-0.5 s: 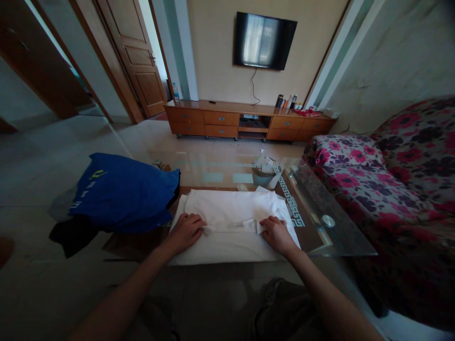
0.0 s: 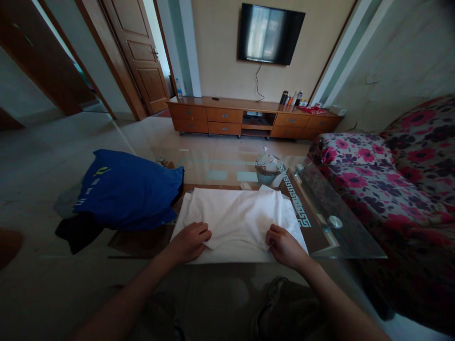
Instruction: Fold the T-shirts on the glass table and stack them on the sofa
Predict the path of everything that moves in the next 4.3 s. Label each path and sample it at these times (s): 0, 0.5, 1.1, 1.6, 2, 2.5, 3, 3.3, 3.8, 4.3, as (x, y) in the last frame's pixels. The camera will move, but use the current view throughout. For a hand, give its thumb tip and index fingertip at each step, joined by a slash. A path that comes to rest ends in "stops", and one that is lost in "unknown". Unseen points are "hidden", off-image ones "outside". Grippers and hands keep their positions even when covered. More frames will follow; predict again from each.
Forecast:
left hand: (200, 242)/(206, 243) (203, 247)/(207, 245) (186, 234)/(196, 234) (181, 235)/(187, 237) (182, 237)/(187, 239) (211, 230)/(215, 214) (229, 202)/(229, 194) (231, 200)/(228, 186) (210, 197)/(203, 184) (218, 204)/(215, 189)
right hand: (279, 249)/(270, 246) (277, 248)/(273, 246) (291, 235)/(284, 234) (297, 235)/(288, 231) (296, 236)/(292, 238) (266, 232)/(264, 216) (242, 201)/(245, 192) (233, 199)/(236, 187) (265, 198)/(273, 189) (263, 200)/(271, 189)

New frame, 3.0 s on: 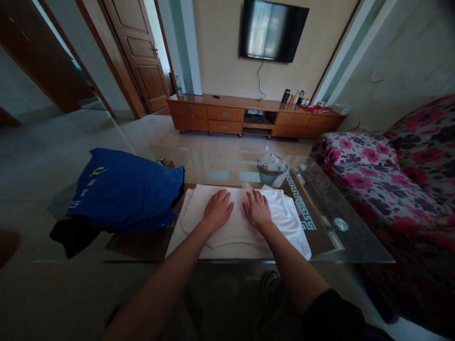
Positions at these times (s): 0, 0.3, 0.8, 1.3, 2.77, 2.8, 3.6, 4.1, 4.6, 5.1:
white T-shirt: (239, 224) (238, 223) (238, 222) (241, 222) (239, 222) (239, 222) (264, 219) (261, 221) (252, 215) (250, 218)
left hand: (232, 203)/(231, 195) (233, 202)/(230, 187) (211, 198)/(204, 185) (220, 206)/(217, 190) (194, 214)/(185, 208) (193, 215)/(183, 209) (234, 224)/(236, 214) (261, 261)/(266, 267) (222, 207)/(227, 203) (242, 224)/(243, 219)
right hand: (245, 203)/(248, 193) (236, 200)/(238, 188) (268, 199)/(277, 190) (266, 201)/(274, 190) (280, 210)/(291, 202) (280, 209)/(291, 201) (226, 201)/(225, 200) (239, 195)/(239, 192) (246, 189)/(247, 184) (266, 198)/(266, 197)

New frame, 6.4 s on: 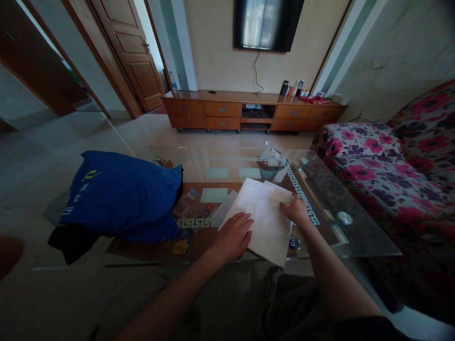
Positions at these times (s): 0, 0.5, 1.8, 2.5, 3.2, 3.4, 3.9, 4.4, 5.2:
white T-shirt: (259, 218) (247, 228) (245, 219) (246, 232) (247, 233) (249, 232) (246, 228) (247, 221) (247, 221)
left hand: (255, 235)/(259, 226) (250, 274)/(246, 239) (225, 254)/(248, 242) (235, 213)/(234, 195) (238, 213)/(235, 197) (243, 226)/(239, 208) (240, 226)/(237, 207) (236, 216)/(233, 201) (231, 234)/(234, 219)
right hand: (282, 203)/(293, 194) (275, 205)/(283, 196) (284, 241)/(276, 240) (234, 209)/(236, 195) (254, 202)/(261, 191) (255, 201)/(263, 190) (246, 213)/(247, 198) (241, 232)/(243, 212) (231, 214)/(239, 201)

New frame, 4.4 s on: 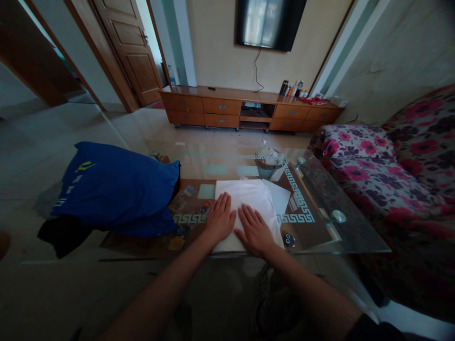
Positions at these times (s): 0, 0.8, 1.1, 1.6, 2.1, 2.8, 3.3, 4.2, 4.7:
white T-shirt: (245, 216) (246, 216) (247, 216) (296, 216) (337, 219) (341, 218) stops
blue marathon T-shirt: (119, 188) (119, 188) (119, 188) (119, 188) (119, 188) (119, 188) (113, 187) (258, 217) (235, 239)
left hand: (234, 212)/(231, 198) (229, 230)/(232, 215) (214, 216)/(219, 210) (215, 219)/(219, 214) (216, 218)/(219, 215) (200, 201)/(201, 192) (149, 204)/(150, 200) (237, 236)/(237, 206) (228, 216)/(231, 212)
right hand: (239, 228)/(241, 208) (229, 210)/(237, 197) (227, 210)/(237, 195) (276, 208)/(283, 196) (321, 212)/(321, 202) (322, 211)/(323, 201) (265, 201)/(268, 193) (264, 206)/(253, 206) (259, 208)/(255, 206)

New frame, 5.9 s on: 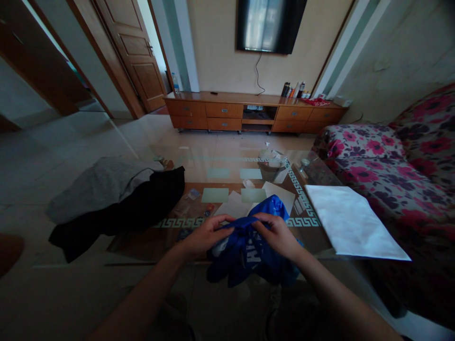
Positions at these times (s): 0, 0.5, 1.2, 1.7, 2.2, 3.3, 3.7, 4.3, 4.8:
blue marathon T-shirt: (254, 246) (261, 243) (254, 240) (250, 241) (243, 273) (256, 264) (245, 240) (244, 208) (246, 210)
left hand: (236, 231)/(239, 225) (230, 233)/(231, 234) (223, 218)/(217, 220) (217, 235)/(219, 226) (170, 233)/(182, 227) outside/(21, 222) (104, 163)/(118, 156) (191, 156)/(191, 158) (205, 163)/(199, 165)
right hand: (254, 222)/(249, 228) (297, 196)/(299, 201) (299, 195)/(297, 200) (296, 197)/(298, 206) (305, 258)/(310, 255) unknown

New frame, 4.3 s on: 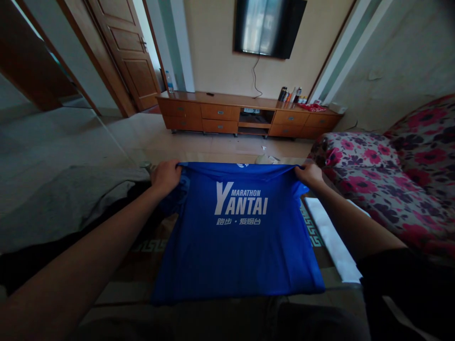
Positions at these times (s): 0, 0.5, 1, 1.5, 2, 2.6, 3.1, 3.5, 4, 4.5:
left hand: (180, 167)/(180, 168) (196, 172)/(190, 174) (218, 187)/(216, 191) (218, 183)/(213, 174) (213, 185)/(212, 177) (177, 195)/(165, 198) (169, 182)/(165, 181) unknown
right hand: (296, 167)/(298, 173) (280, 173)/(289, 177) (264, 187)/(264, 190) (256, 182)/(260, 174) (258, 182)/(259, 177) (264, 218)/(264, 210) (262, 223)/(260, 217) (254, 239)/(250, 225) (254, 248)/(248, 228) (255, 248)/(248, 228)

